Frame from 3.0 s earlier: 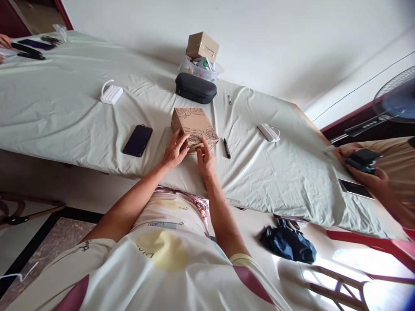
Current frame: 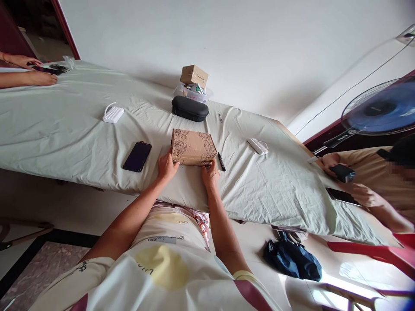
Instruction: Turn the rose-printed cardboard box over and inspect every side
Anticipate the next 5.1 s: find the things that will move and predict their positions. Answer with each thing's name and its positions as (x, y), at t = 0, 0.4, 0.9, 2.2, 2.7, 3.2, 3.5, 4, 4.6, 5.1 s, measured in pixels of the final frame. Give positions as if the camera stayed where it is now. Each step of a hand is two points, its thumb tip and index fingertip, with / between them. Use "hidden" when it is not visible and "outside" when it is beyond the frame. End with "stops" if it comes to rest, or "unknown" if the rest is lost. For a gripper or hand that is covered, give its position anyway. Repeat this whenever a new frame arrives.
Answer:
rose-printed cardboard box: (193, 148) (196, 143) (194, 148) (196, 146) (192, 148) (193, 147) (194, 147) (194, 144) (194, 148) (185, 143)
left hand: (179, 160)/(172, 150) (173, 154)/(169, 147) (173, 158)/(170, 149) (171, 152)/(171, 149) (173, 155)/(170, 149) (174, 157)/(168, 148) (173, 152)/(168, 145) (172, 152)/(168, 144) (170, 155)/(168, 149) (180, 157)/(171, 144)

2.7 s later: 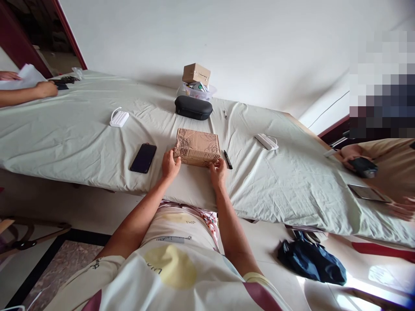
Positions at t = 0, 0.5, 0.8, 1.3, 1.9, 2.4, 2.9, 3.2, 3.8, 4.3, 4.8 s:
rose-printed cardboard box: (197, 148) (198, 146) (199, 146) (199, 143) (199, 147) (189, 143) (190, 141) (197, 143) (198, 143) (202, 143) (195, 144)
left hand: (178, 155)/(175, 149) (179, 157)/(173, 149) (178, 152)/(173, 146) (177, 153)/(173, 145) (175, 155)/(173, 150) (185, 157)/(176, 144) (188, 159)/(181, 145) (184, 158)/(184, 149) (182, 163)/(182, 163) (183, 163)/(186, 163) (179, 155)/(181, 155)
right hand: (211, 162)/(215, 158) (211, 166)/(213, 159) (215, 160)/(219, 155) (212, 160)/(214, 158) (213, 162)/(214, 159) (192, 170)/(191, 169) (211, 162)/(218, 154) (199, 166)/(202, 163) (200, 169)/(203, 170) (215, 161)/(217, 157) (217, 160)/(213, 157)

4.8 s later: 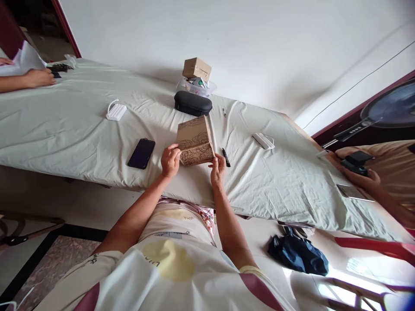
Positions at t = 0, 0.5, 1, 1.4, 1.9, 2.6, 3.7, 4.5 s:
left hand: (179, 151)/(181, 152) (182, 153)/(185, 151) (184, 153)/(181, 145) (186, 154)/(183, 148) (197, 163)/(181, 147) (188, 154)/(185, 147) (188, 154)/(183, 140) (184, 157)/(186, 148)
right hand: (216, 157)/(212, 154) (210, 158)/(213, 149) (212, 158)/(209, 153) (210, 159)/(210, 154) (199, 162)/(211, 159) (215, 160)/(213, 157) (216, 157)/(214, 158) (211, 158)/(211, 151)

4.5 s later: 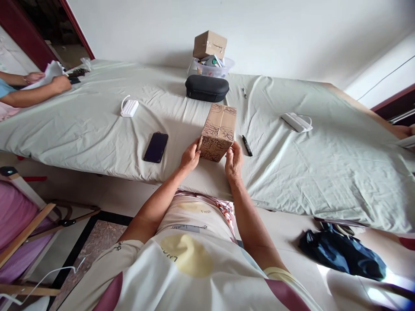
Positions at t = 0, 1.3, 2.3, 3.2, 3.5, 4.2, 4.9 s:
rose-printed cardboard box: (218, 133) (207, 128) (225, 133) stops
left hand: (198, 150)/(200, 140) (206, 152)/(182, 131) (212, 161)/(193, 133) (206, 159)/(190, 131) (204, 156)/(190, 130) (206, 163)/(194, 135) (207, 155)/(194, 133)
right hand: (229, 149)/(229, 140) (206, 162)/(207, 148) (211, 158)/(214, 143) (234, 148)/(239, 136) (233, 150)/(237, 139) (234, 151)/(239, 140) (237, 145)/(246, 135)

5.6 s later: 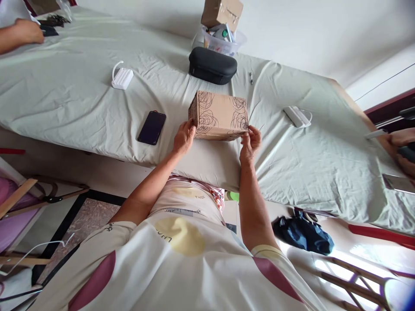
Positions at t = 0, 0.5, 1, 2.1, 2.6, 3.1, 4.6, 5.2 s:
left hand: (193, 126)/(195, 119) (199, 131)/(193, 122) (194, 125)/(190, 120) (190, 123)/(190, 123) (186, 131)/(188, 129) (185, 128)/(188, 127) (203, 128)/(186, 113) (186, 125)/(186, 124)
right hand: (246, 132)/(246, 126) (232, 135)/(234, 134) (232, 134)/(237, 131) (243, 135)/(243, 131) (227, 138)/(232, 140) (229, 138)/(233, 139) (228, 134)/(237, 123) (236, 133)/(234, 132)

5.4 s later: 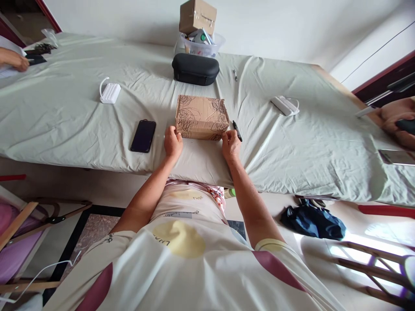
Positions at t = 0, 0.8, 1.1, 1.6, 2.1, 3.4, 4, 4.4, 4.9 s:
left hand: (177, 133)/(176, 131) (181, 133)/(176, 127) (188, 136)/(173, 122) (196, 136)/(173, 121) (189, 132)/(173, 118) (177, 128)/(173, 118) (182, 133)/(174, 124) (182, 132)/(175, 124) (179, 128)/(174, 123)
right hand: (224, 132)/(224, 137) (217, 140)/(221, 140) (215, 138)/(221, 136) (206, 138)/(221, 128) (215, 137)/(224, 123) (227, 134)/(231, 122) (212, 142)/(215, 133) (213, 141)/(215, 133) (220, 136)/(223, 127)

